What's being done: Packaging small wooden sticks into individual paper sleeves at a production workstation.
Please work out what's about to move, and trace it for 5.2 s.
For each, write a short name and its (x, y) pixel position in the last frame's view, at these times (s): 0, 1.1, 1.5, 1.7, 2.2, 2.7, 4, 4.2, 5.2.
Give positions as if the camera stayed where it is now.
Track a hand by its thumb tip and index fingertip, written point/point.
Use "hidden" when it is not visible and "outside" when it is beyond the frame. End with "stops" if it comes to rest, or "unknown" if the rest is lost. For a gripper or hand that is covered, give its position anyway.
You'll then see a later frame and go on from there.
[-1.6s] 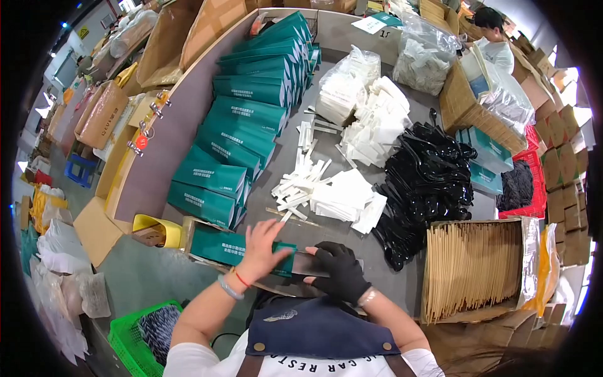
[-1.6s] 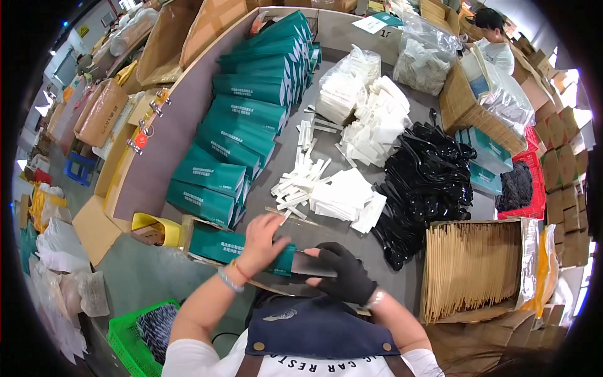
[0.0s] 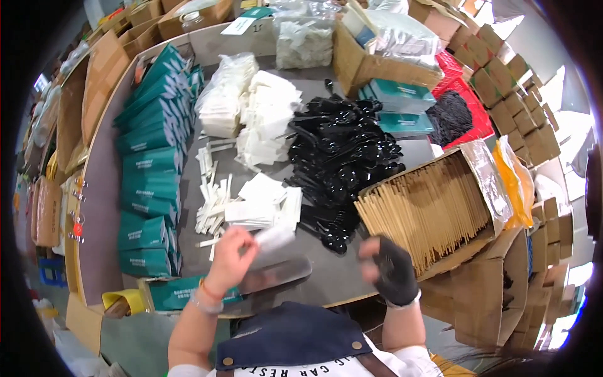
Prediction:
white folded napkin: (271, 239) (261, 278) (260, 279) (266, 277) (257, 278) (255, 281) hidden hidden hidden
wooden chopsticks: hidden hidden (423, 212) (360, 239) (291, 219) (278, 232) (268, 282) (269, 278) (274, 279)
left hand: (256, 248)/(251, 247) (249, 284)/(247, 284) (251, 289)/(250, 287) (257, 290)/(258, 285) (250, 298)/(250, 287) (248, 310)/(247, 294) (258, 296)/(251, 267) (258, 297)/(251, 268) (245, 298)/(252, 273)
right hand: (359, 278)/(362, 254) (411, 238)/(417, 236) (414, 234)/(411, 236) (351, 258)/(349, 255) (313, 234)/(319, 231) (310, 244)/(312, 239) (291, 274)/(293, 269) (295, 272)/(296, 269) (387, 333)/(387, 336)

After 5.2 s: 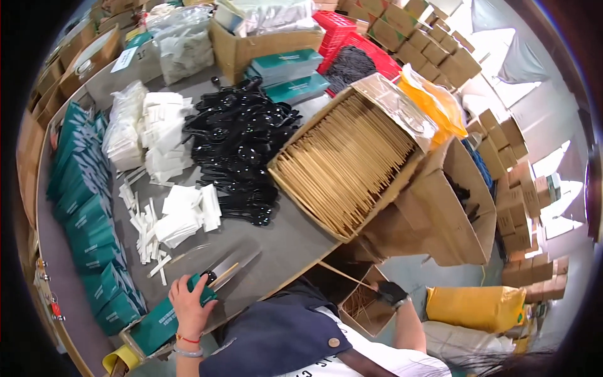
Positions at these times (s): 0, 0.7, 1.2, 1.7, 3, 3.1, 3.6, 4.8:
curved metal loading guide: (236, 264) (236, 264) (236, 264) (236, 264) (235, 267) (234, 267) (234, 255) (202, 287)
green paper sleeve: (168, 317) (171, 315) (170, 311) (165, 315) (172, 314) (172, 314) (105, 294) (105, 294)
single wooden chopstick: hidden hidden (258, 245) (242, 271) hidden hidden hidden hidden
left hand: (213, 306)/(206, 279) (215, 302)/(207, 276) (219, 299)/(208, 272) (221, 300)/(211, 273) (221, 295)/(221, 274) (221, 295)/(222, 275) (163, 290)/(152, 282) (196, 292)/(173, 277)
right hand: (371, 289)/(373, 292) (331, 217)/(336, 214) (292, 236)/(288, 231) (268, 251)/(266, 250) (230, 285)/(223, 261) (232, 285)/(223, 258) (245, 268)/(241, 241) (221, 291)/(207, 270)

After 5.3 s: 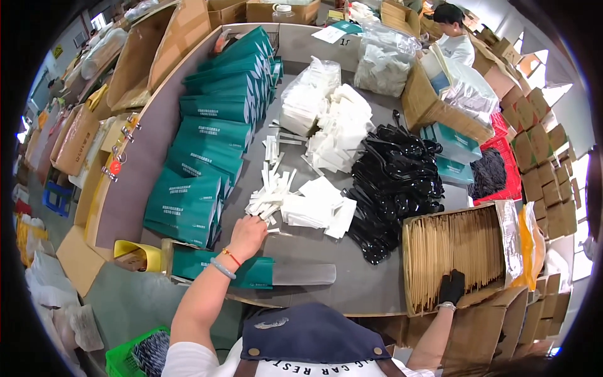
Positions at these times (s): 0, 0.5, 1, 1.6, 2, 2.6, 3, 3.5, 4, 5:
curved metal loading guide: (301, 274) (301, 274) (301, 274) (301, 274) (301, 274) (301, 274) (301, 274) (320, 271) (338, 259) (304, 276)
green paper sleeve: (226, 270) (226, 270) (226, 270) (222, 267) (225, 266) (222, 267) (229, 268) (241, 267) (213, 225) (180, 208)
green paper sleeve: hidden hidden hidden hidden hidden hidden hidden hidden (236, 268) (222, 266)
white folded napkin: hidden (303, 204) (303, 207) (307, 275) (306, 272) (298, 273) (296, 272) hidden hidden hidden
wooden chopsticks: hidden (475, 247) (399, 207) (381, 191) (343, 242) (311, 272) (299, 278) hidden hidden hidden
black plastic spoon: hidden hidden hidden hidden (341, 252) (311, 270) (301, 273) hidden hidden hidden
left hand: (267, 232)/(263, 231) (293, 209)/(292, 195) (293, 211)/(289, 205) (295, 279)/(294, 275) (286, 286)/(290, 280) (271, 290)/(275, 259) (282, 290)/(285, 263) (290, 286)/(303, 261) (253, 247)/(265, 237) (277, 275)/(254, 243)
right hand: (446, 274)/(453, 271) (454, 272)/(453, 272) (386, 234)/(394, 231) (381, 223)/(392, 212) (357, 268)/(360, 251) (339, 281)/(335, 268) (321, 284)/(316, 272) (305, 281)/(309, 271) (338, 280)/(348, 258) (313, 291)/(322, 268)

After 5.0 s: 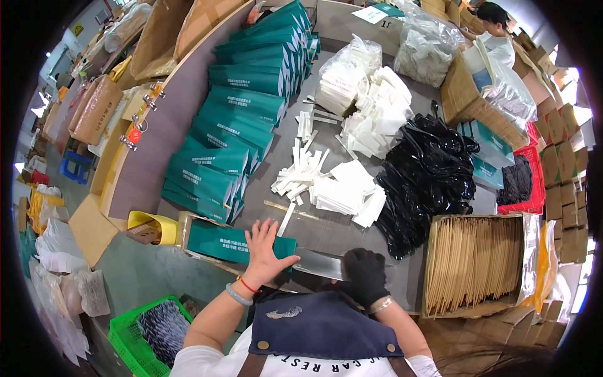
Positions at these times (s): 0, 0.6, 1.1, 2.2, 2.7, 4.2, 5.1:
curved metal loading guide: (325, 265) (326, 260) (326, 260) (326, 260) (326, 260) (345, 253) (344, 254)
green paper sleeve: (240, 246) (244, 246) (244, 246) (242, 247) (240, 246) (207, 166) (211, 161)
white folded napkin: hidden hidden (331, 188) (324, 260) (314, 258) hidden hidden
wooden chopsticks: hidden hidden (471, 262) (340, 236) (328, 264) hidden hidden
left hand: (296, 260)/(276, 224) (284, 222)/(279, 217) (322, 196)/(323, 180) (305, 271)/(308, 267) (286, 273)/(292, 245) (218, 198)/(213, 173) (238, 180)/(231, 167)
right hand: (331, 281)/(344, 258) (453, 271)/(464, 269) (467, 284)/(468, 284) (359, 258)/(364, 254) (362, 272)/(352, 260) (351, 274)/(367, 250) (352, 276)/(367, 251)

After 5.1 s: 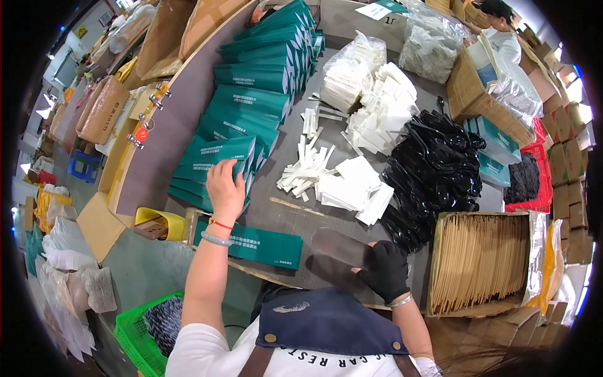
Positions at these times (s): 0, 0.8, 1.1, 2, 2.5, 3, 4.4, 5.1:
curved metal loading guide: (349, 250) (333, 260) (314, 252) (337, 261) stops
white folded napkin: hidden hidden hidden hidden (352, 172) (324, 178) (324, 259) hidden
wooden chopsticks: hidden hidden hidden hidden (445, 248) (372, 211) (307, 245) (325, 261)
left hand: (243, 177)/(236, 164) (302, 255)/(282, 223) (300, 252)/(283, 218) (315, 187)/(310, 183) (337, 178)/(335, 175) (319, 184)/(315, 180) (307, 274)/(316, 261) (311, 272)/(320, 243)
right hand: (357, 272)/(371, 247) (344, 280)/(357, 254) (309, 269)/(317, 243) (467, 275)/(470, 275) (437, 272)/(431, 269) (383, 239)/(391, 235) (340, 257)/(343, 247) (340, 269)/(337, 260)

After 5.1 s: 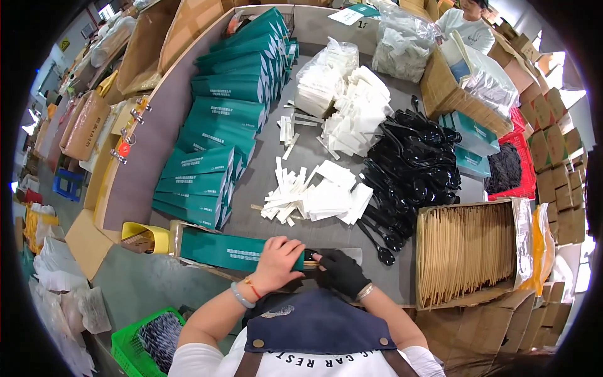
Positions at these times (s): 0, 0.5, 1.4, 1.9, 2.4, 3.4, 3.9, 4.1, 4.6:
green paper sleeve: (240, 253) (247, 251) (192, 176) stops
white folded napkin: hidden hidden hidden hidden hidden (320, 206) (316, 258) (309, 262) hidden
wooden chopsticks: hidden hidden hidden hidden hidden (355, 220) (318, 245) (296, 250) (307, 262)
black plastic spoon: hidden hidden hidden hidden hidden hidden (335, 245) (321, 255) (306, 252)
left hand: (297, 276)/(303, 246) (299, 268)/(313, 253) (286, 259)/(263, 229) (282, 219)/(276, 202) (288, 202)/(284, 201) (308, 208)/(306, 204) (296, 278)/(304, 266) (288, 279)/(295, 266) (290, 273)/(293, 245)
right hand: (325, 270)/(322, 261) (318, 271)/(325, 250) (338, 277)/(345, 251) (333, 257)/(341, 238) (457, 274)/(462, 271) (370, 246)/(376, 243) (347, 254)/(347, 249) (326, 258)/(329, 250) (324, 265)/(317, 255)

